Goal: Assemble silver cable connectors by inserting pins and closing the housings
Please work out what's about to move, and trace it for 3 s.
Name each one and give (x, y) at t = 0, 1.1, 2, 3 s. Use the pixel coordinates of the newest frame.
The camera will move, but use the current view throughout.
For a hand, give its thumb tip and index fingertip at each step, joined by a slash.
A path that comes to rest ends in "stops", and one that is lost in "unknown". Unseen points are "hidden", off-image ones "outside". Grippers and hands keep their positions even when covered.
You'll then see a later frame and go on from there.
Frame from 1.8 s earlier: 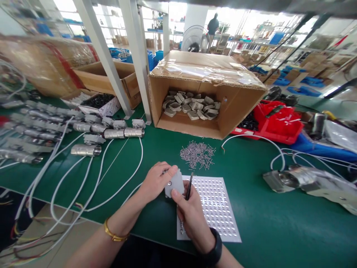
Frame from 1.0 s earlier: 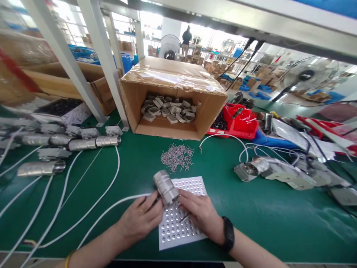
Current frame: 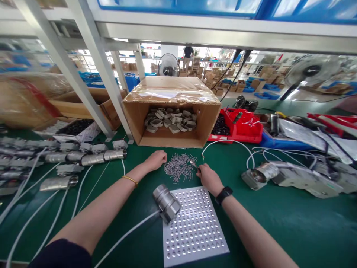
black tweezers: (196, 167) (192, 206) (198, 156) (195, 159)
left hand: (170, 160)/(167, 161) (170, 194)/(170, 195) (173, 195)/(176, 197) (174, 164)/(178, 159)
right hand: (200, 173)/(200, 174) (186, 209)/(183, 210) (201, 161)/(196, 158) (188, 162)/(189, 166)

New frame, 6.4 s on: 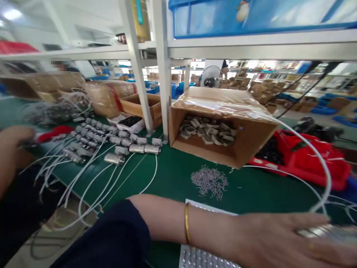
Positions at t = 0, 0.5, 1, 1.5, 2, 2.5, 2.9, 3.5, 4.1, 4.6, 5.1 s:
silver connector with white cable: (153, 147) (156, 145) (165, 164) (173, 214) (168, 208) (178, 237) (179, 235) (175, 214) (182, 209) (184, 205) (182, 204)
black tweezers: hidden hidden hidden hidden (246, 252) (219, 223) (219, 223) (219, 224) (214, 218) (215, 214) (213, 210)

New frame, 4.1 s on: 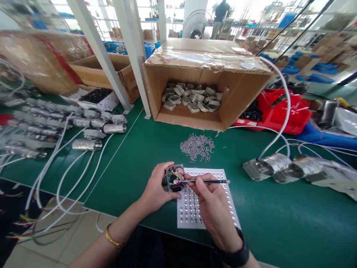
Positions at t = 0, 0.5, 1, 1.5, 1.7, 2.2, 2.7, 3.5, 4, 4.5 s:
silver connector with white cable: (173, 179) (175, 175) (173, 175) (174, 176) (174, 176) (173, 176) (175, 175) (176, 173) (179, 167) (178, 168)
black tweezers: (206, 182) (207, 178) (205, 174) (207, 175) (207, 176) (207, 176) (207, 175) (195, 168) (210, 108) (222, 123)
left hand: (183, 198)/(173, 165) (179, 188)/(173, 159) (180, 187)/(174, 163) (180, 189)/(175, 164) (181, 189)/(176, 164) (181, 190)/(171, 161) (180, 188)/(175, 174) (179, 181)/(175, 160) (175, 171)/(174, 155) unknown
right hand: (197, 178)/(198, 181) (198, 174)/(199, 177) (195, 171)/(196, 173) (196, 172)/(196, 175) (194, 173)/(194, 175) (194, 172)/(195, 175) (192, 172)/(192, 175) (182, 170)/(183, 167) (203, 114)/(202, 117) (211, 122)/(212, 129)

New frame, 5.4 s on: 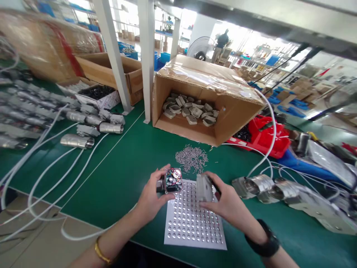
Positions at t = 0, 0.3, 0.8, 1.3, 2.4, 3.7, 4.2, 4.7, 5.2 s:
silver connector with white cable: (170, 181) (170, 180) (170, 186) (174, 188) (174, 190) (179, 191) (174, 193) (165, 196) (190, 182)
gray housing cover: (204, 189) (182, 169) (174, 184) (175, 189) (173, 192) (180, 192) (175, 194) (161, 201) (187, 200)
black tweezers: (214, 185) (190, 169) (181, 174) (191, 196) (190, 199) (193, 201) (192, 200) (178, 205) (193, 212)
left hand: (174, 193)/(167, 174) (173, 192)/(168, 179) (172, 193)/(172, 167) (181, 167)/(175, 182) (171, 177)/(174, 178) (184, 177)/(178, 187) (176, 182)/(178, 184) (157, 199)/(164, 185) (179, 196)/(184, 199)
right hand: (201, 203)/(200, 176) (179, 181)/(177, 163) (169, 196)/(175, 164) (176, 196)/(177, 181) (172, 200)/(177, 184) (181, 196)/(180, 188) (176, 202)/(178, 190) (155, 218)/(165, 193) (199, 207)/(188, 195)

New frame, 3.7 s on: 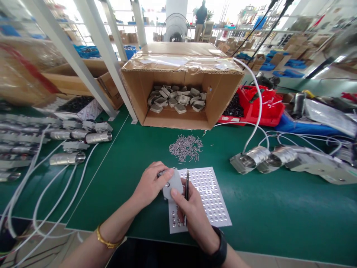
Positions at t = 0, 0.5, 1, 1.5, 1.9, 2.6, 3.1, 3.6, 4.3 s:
silver connector with white cable: (172, 184) (166, 187) (157, 192) (184, 172) (183, 185) hidden hidden hidden (181, 184)
gray housing cover: (172, 185) (166, 188) (154, 198) (183, 190) (180, 194) hidden hidden hidden (184, 199)
black tweezers: (187, 190) (185, 190) (173, 198) (190, 200) (206, 160) (185, 143) (185, 145) (188, 142) (208, 166)
left hand: (173, 169)/(171, 180) (164, 177)/(169, 178) (147, 197)/(155, 181) (173, 188)/(179, 190) (167, 202)/(180, 206) (173, 154)/(175, 137) (172, 147)/(176, 148) (172, 145)/(175, 148) (135, 149)/(139, 150)
right hand: (172, 189)/(174, 180) (167, 196)/(171, 183) (151, 215)/(158, 189) (196, 194)/(183, 185) (201, 165)/(200, 160) (190, 150)/(186, 146) (195, 150)/(188, 148) (198, 150)/(190, 144) (198, 167)/(196, 168)

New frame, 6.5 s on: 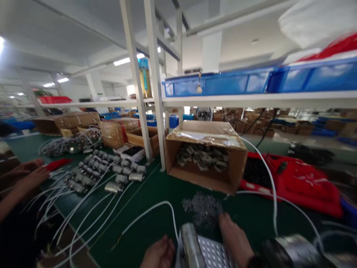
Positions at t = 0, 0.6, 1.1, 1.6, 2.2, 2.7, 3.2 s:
silver connector with white cable: (191, 247) (191, 247) (191, 247) (191, 247) (188, 244) (193, 241) outside
gray housing cover: (191, 266) (191, 266) (191, 266) outside (192, 267) (197, 264) outside
black tweezers: hidden (231, 242) (221, 263) outside (206, 259) hidden hidden
left hand: (170, 228)/(172, 229) (171, 254)/(174, 251) (180, 264)/(178, 262) outside outside unknown
right hand: (227, 225)/(219, 225) (221, 240)/(220, 245) (210, 264)/(208, 265) outside outside/(201, 229) outside/(205, 253) outside

